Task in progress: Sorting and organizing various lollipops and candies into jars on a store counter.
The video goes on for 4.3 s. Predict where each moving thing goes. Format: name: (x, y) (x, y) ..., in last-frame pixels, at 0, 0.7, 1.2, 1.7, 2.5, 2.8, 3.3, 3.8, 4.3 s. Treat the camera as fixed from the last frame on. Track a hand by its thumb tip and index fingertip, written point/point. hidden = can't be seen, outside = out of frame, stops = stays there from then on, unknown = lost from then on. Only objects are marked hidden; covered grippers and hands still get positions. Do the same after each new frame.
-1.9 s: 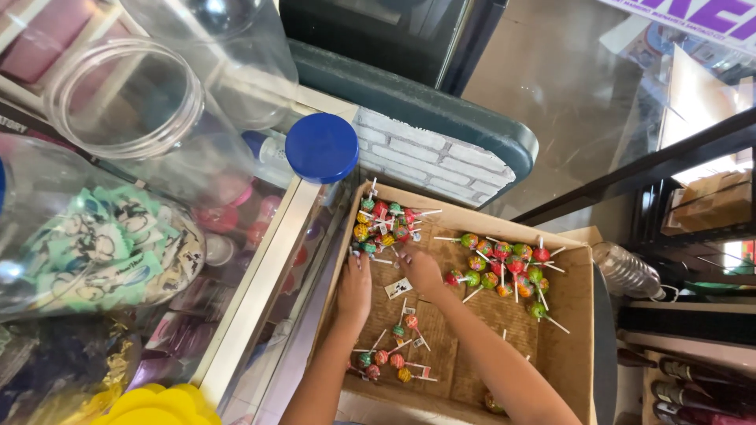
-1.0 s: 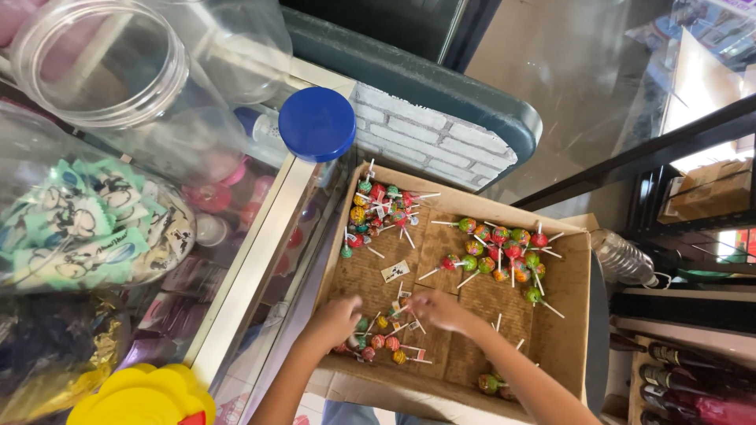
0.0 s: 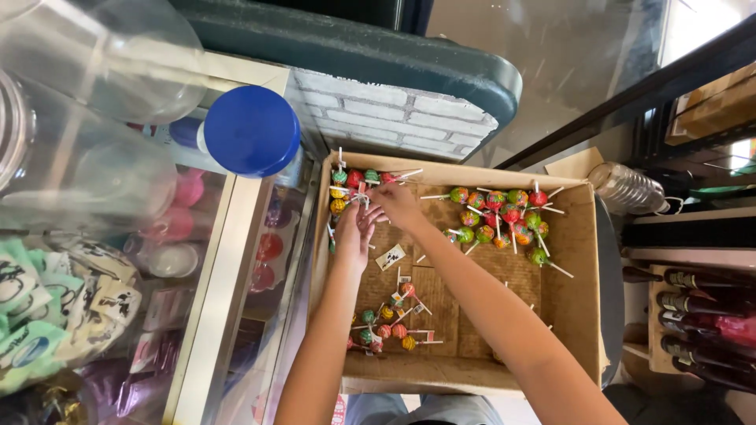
yellow striped lollipop: (337, 192) (359, 231) (381, 282) (391, 323) (391, 323) (391, 323) (391, 323) (391, 323) hidden
yellow striped lollipop: (338, 207) (344, 270) (349, 322) (347, 323) (345, 326) hidden hidden hidden hidden
teal striped lollipop: (339, 177) (339, 177) (339, 177) (339, 177) (342, 183) (334, 256) (333, 287) (331, 317) (331, 317)
teal striped lollipop: (371, 176) (371, 176) (371, 176) (371, 176) (371, 176) (364, 206) hidden hidden hidden
large red lollipop: hidden hidden hidden hidden hidden hidden (379, 208) (379, 216) (463, 219)
left hand: (356, 204)/(365, 205) (369, 254)/(377, 249) (346, 336)/(346, 338) (361, 288)/(354, 277) (354, 189)/(358, 182) (350, 288)/(348, 269) (366, 292)/(360, 288) (361, 243)/(370, 238) (466, 247)/(474, 249)
right hand: (368, 192)/(369, 198) (366, 220)/(358, 221) (400, 291)/(389, 283) (374, 260)/(370, 259) (372, 201)/(364, 206) (375, 231)/(371, 232) (391, 287)/(386, 286) (389, 241)/(385, 239) (480, 277)/(470, 271)

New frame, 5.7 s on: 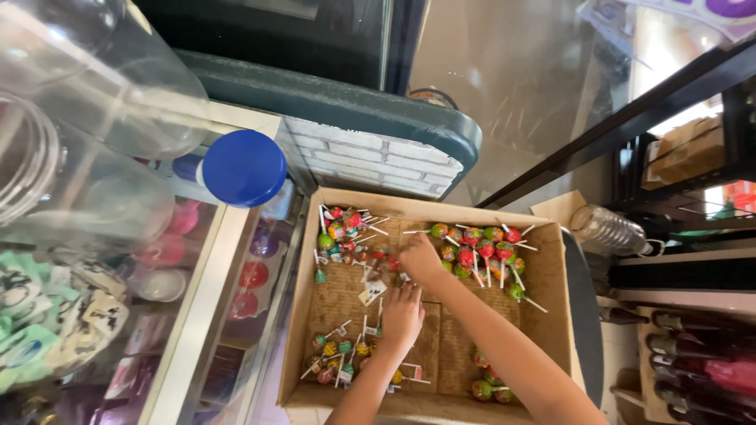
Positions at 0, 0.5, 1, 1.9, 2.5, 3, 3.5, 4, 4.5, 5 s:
small red lollipop: hidden hidden (404, 296) (404, 296) (399, 271) (439, 304) hidden hidden hidden hidden
left hand: (419, 306)/(418, 288) (418, 291)/(410, 279) (468, 251)/(463, 250) (386, 267)/(383, 253) (368, 283)/(355, 267) (416, 304)/(409, 296) (431, 314)/(432, 304) (360, 283)/(356, 269) (361, 284)/(356, 269) (352, 280)/(350, 264)
right hand: (407, 266)/(411, 264) (496, 259)/(496, 259) (496, 280)/(517, 251) (430, 323)/(432, 309) (394, 279)/(398, 261) (438, 309)/(435, 296) (449, 295)/(450, 291) (388, 277)/(388, 256) (468, 249)/(475, 228) (370, 282)/(365, 262)

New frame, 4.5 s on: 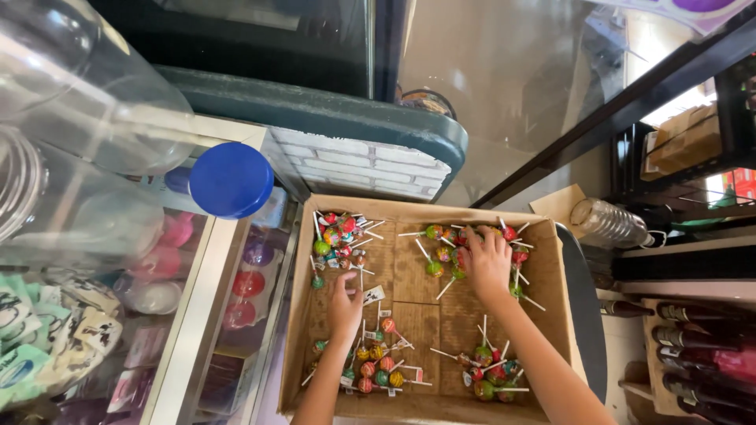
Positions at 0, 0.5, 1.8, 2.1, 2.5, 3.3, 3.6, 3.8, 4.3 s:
small brown lollipop: hidden hidden (464, 344) (444, 327) (447, 333) hidden hidden hidden hidden
large red lollipop: hidden hidden hidden hidden hidden hidden (496, 357) (495, 360) (542, 254)
large green lollipop: hidden hidden (488, 341) (488, 341) (488, 341) (488, 341) (488, 341) (491, 330) (502, 299)
left hand: (359, 290)/(354, 275) (350, 286)/(347, 270) (467, 357)/(466, 332) (448, 339)/(446, 318) (451, 346)/(451, 322) (471, 332)/(468, 321) (483, 322)/(471, 313) (481, 325)/(470, 313) (492, 293)/(488, 285)
right hand: (463, 249)/(469, 228) (368, 287)/(362, 268) (504, 376)/(504, 361) (511, 358)/(518, 348) (510, 348)/(513, 338) (509, 342)/(522, 326) (500, 339)/(503, 335) (491, 335)/(491, 333) (555, 267)/(550, 258)

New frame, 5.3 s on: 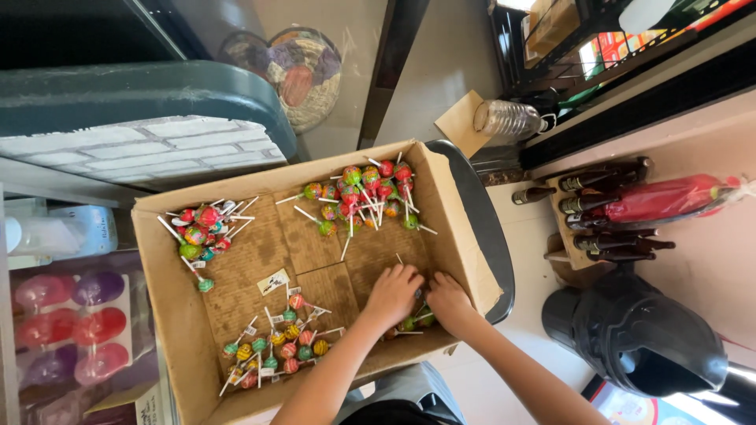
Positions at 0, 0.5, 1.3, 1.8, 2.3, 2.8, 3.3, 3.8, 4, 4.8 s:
large red lollipop: hidden hidden (208, 225) (208, 225) (208, 225) (244, 226) (279, 226) hidden hidden hidden
small teal lollipop: hidden hidden hidden hidden hidden hidden hidden (239, 247) (239, 247) (250, 265)
left hand: (408, 297)/(418, 280) (420, 302)/(419, 300) (338, 224)/(335, 193) (272, 270)/(262, 246) (221, 302)/(211, 289) (217, 255)/(191, 238) (289, 225)/(281, 226) (316, 225)/(305, 225) (311, 224)/(306, 224) (251, 273)/(233, 254)
right hand: (437, 302)/(438, 299) (440, 278)/(437, 278) (382, 271)/(382, 265) (421, 331)/(409, 305) (271, 276)/(260, 253) (276, 254)/(275, 253) (362, 225)/(351, 206) (339, 248)/(330, 221) (322, 246)/(310, 227) (275, 268)/(262, 250)

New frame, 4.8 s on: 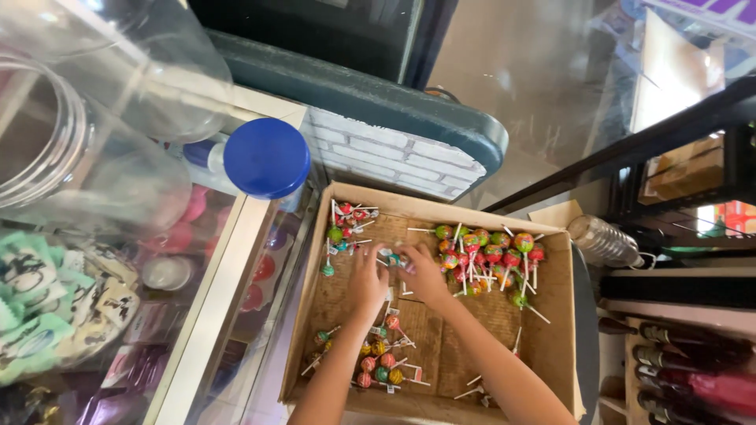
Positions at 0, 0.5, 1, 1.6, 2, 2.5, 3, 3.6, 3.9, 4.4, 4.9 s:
large green lollipop: (335, 234) (335, 234) (335, 234) (335, 234) (335, 234) (335, 234) (335, 234) (334, 243) (366, 256) (400, 276) (483, 249)
teal striped lollipop: (327, 270) (327, 270) (329, 271) (355, 336) hidden hidden hidden hidden hidden hidden hidden
small teal lollipop: (395, 260) (474, 397) stops
small red lollipop: hidden (359, 250) (359, 250) (440, 321) hidden hidden hidden hidden hidden hidden hidden
small red lollipop: hidden hidden hidden hidden hidden hidden (354, 234) (396, 270) (418, 285) hidden hidden
left hand: (383, 266)/(382, 244) (363, 281)/(355, 260) (360, 290)/(342, 270) (361, 345)/(362, 326) (382, 330)/(382, 320) (363, 284)/(351, 259) (352, 272)/(344, 236) (350, 252)/(353, 236) (370, 262)/(364, 248) (409, 280)/(402, 270) (479, 277)/(482, 251)
right hand: (399, 271)/(397, 251) (469, 385)/(468, 383) (363, 283)/(349, 256) (448, 330)/(441, 327) (484, 373)/(479, 381) (406, 297)/(401, 292) (365, 252)/(357, 226) (400, 279)/(398, 286) (426, 291)/(419, 299) (497, 362)/(487, 364) (474, 355)/(470, 349)

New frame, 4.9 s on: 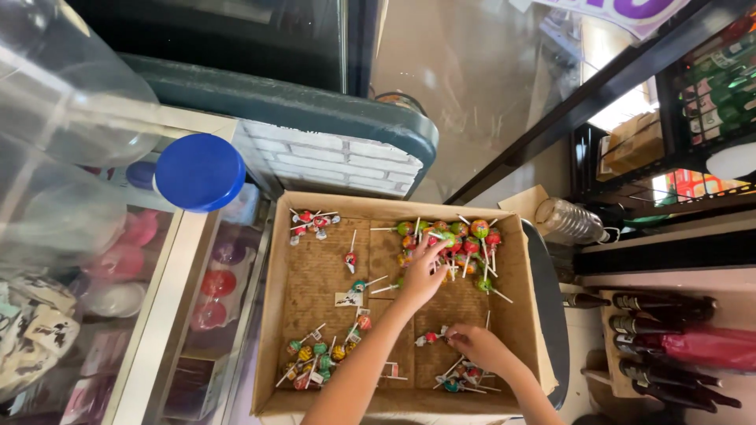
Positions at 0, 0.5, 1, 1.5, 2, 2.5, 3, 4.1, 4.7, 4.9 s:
small red lollipop: (350, 259) (350, 259) (345, 256) (372, 265) hidden hidden hidden hidden hidden hidden
small red lollipop: hidden hidden hidden hidden (320, 259) (420, 322) hidden hidden hidden hidden
small red lollipop: hidden hidden hidden (330, 245) (330, 243) (330, 243) (330, 243) (462, 346) hidden hidden
left hand: (446, 266)/(446, 240) (333, 264)/(331, 249) (321, 245)/(317, 215) (327, 259)/(325, 246) (322, 264)/(317, 253) (422, 331)/(421, 317) (362, 290)/(361, 287) (466, 356)/(464, 342) (337, 263)/(328, 245) (329, 251)/(311, 224)
right hand: (453, 343)/(449, 338) (401, 309)/(400, 304) (358, 268)/(349, 254) (378, 274)/(370, 264) (449, 357)/(437, 348) (433, 293)/(428, 283) (377, 291)/(368, 271) (477, 338)/(468, 334) (371, 266)/(364, 251) (334, 247)/(320, 217)

